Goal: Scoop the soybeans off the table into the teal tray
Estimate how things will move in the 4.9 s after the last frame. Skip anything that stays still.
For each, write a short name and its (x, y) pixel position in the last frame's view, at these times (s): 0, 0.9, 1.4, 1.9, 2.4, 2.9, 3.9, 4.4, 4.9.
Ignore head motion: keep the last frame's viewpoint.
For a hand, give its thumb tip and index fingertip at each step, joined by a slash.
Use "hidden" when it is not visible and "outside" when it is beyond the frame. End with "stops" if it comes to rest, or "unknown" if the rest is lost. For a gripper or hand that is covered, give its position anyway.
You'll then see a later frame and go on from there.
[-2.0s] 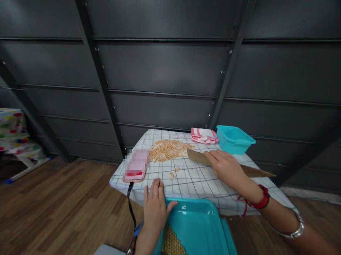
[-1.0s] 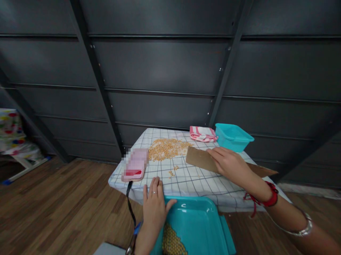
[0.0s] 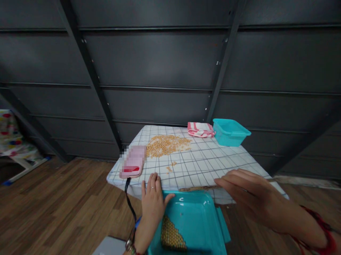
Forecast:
brown cardboard sheet: (229, 186) (192, 163) (200, 174) (211, 190) (210, 169) (192, 145) (193, 147) (198, 145) (197, 146)
right hand: (233, 190)/(218, 186) (196, 169)/(187, 167) (209, 183)/(200, 182) (229, 201)/(214, 197) (222, 171)/(209, 171) (193, 145)/(185, 144) (195, 149)/(186, 148) (201, 145)/(191, 143) (200, 148)/(191, 147)

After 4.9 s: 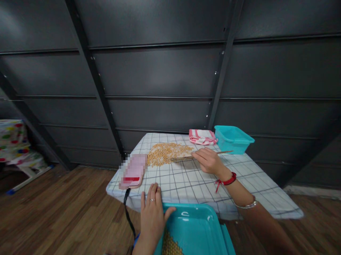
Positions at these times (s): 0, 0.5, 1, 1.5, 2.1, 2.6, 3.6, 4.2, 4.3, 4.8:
right hand: (200, 158)/(191, 156) (201, 158)/(191, 156) (200, 158)/(191, 156) (199, 159)/(190, 156) (198, 160)/(189, 157) (197, 162)/(189, 159) (194, 162)/(183, 159) (197, 163)/(187, 160) stops

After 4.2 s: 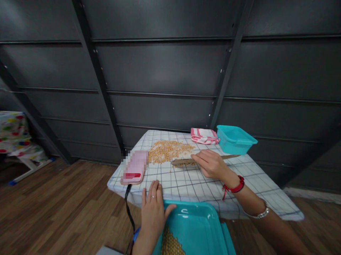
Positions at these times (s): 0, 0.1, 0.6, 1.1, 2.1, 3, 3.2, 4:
brown cardboard sheet: (201, 160) (201, 161) (201, 161) (201, 168) (203, 178) (211, 171) (211, 172) (216, 173)
right hand: (201, 162)/(191, 159) (200, 164)/(190, 161) (202, 163)/(192, 159) (201, 173)/(191, 169) (203, 186)/(191, 182) (211, 174)/(199, 170) (211, 175)/(199, 171) (219, 176)/(203, 169)

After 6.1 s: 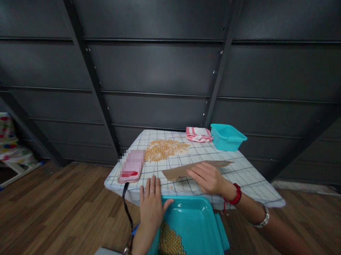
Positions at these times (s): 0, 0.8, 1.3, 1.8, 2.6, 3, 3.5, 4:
brown cardboard sheet: (194, 169) (211, 194) (203, 154) (191, 151) (190, 153) stops
left hand: (173, 199)/(158, 179) (163, 196)/(158, 179) (173, 198)/(158, 179) stops
right hand: (196, 177)/(187, 174) (224, 210)/(208, 201) (207, 156)/(195, 152) (193, 154)/(185, 152) (192, 158)/(184, 156) (191, 158)/(183, 156) (193, 158)/(184, 157) (195, 158)/(185, 156)

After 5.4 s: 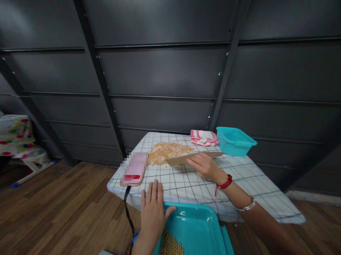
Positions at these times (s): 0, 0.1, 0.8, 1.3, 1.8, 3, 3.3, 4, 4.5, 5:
brown cardboard sheet: (193, 158) (193, 159) (194, 159) (194, 162) (191, 161) (192, 163) (189, 165) (189, 164) (193, 165) (192, 168)
right hand: (196, 163)/(186, 161) (197, 164)/(186, 162) (199, 164)/(188, 162) (198, 166)/(187, 164) (195, 166)/(186, 164) (199, 170)/(189, 166) (194, 172)/(185, 168) (197, 169)/(185, 166) (204, 170)/(191, 166) (203, 173)/(191, 170)

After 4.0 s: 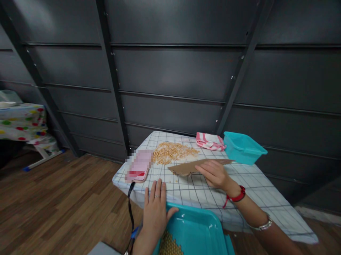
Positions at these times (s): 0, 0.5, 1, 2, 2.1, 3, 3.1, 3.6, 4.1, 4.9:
brown cardboard sheet: (198, 166) (202, 168) (201, 171) (199, 162) (202, 160) (217, 168) (217, 167) (205, 153) (203, 164) (200, 172)
right hand: (206, 172)/(194, 168) (214, 174)/(201, 169) (213, 177)/(200, 172) (207, 168)/(196, 163) (211, 165)/(200, 160) (223, 169)/(209, 165) (221, 169)/(207, 165) (213, 155)/(202, 151) (206, 168)/(197, 165) (208, 179)/(196, 177)

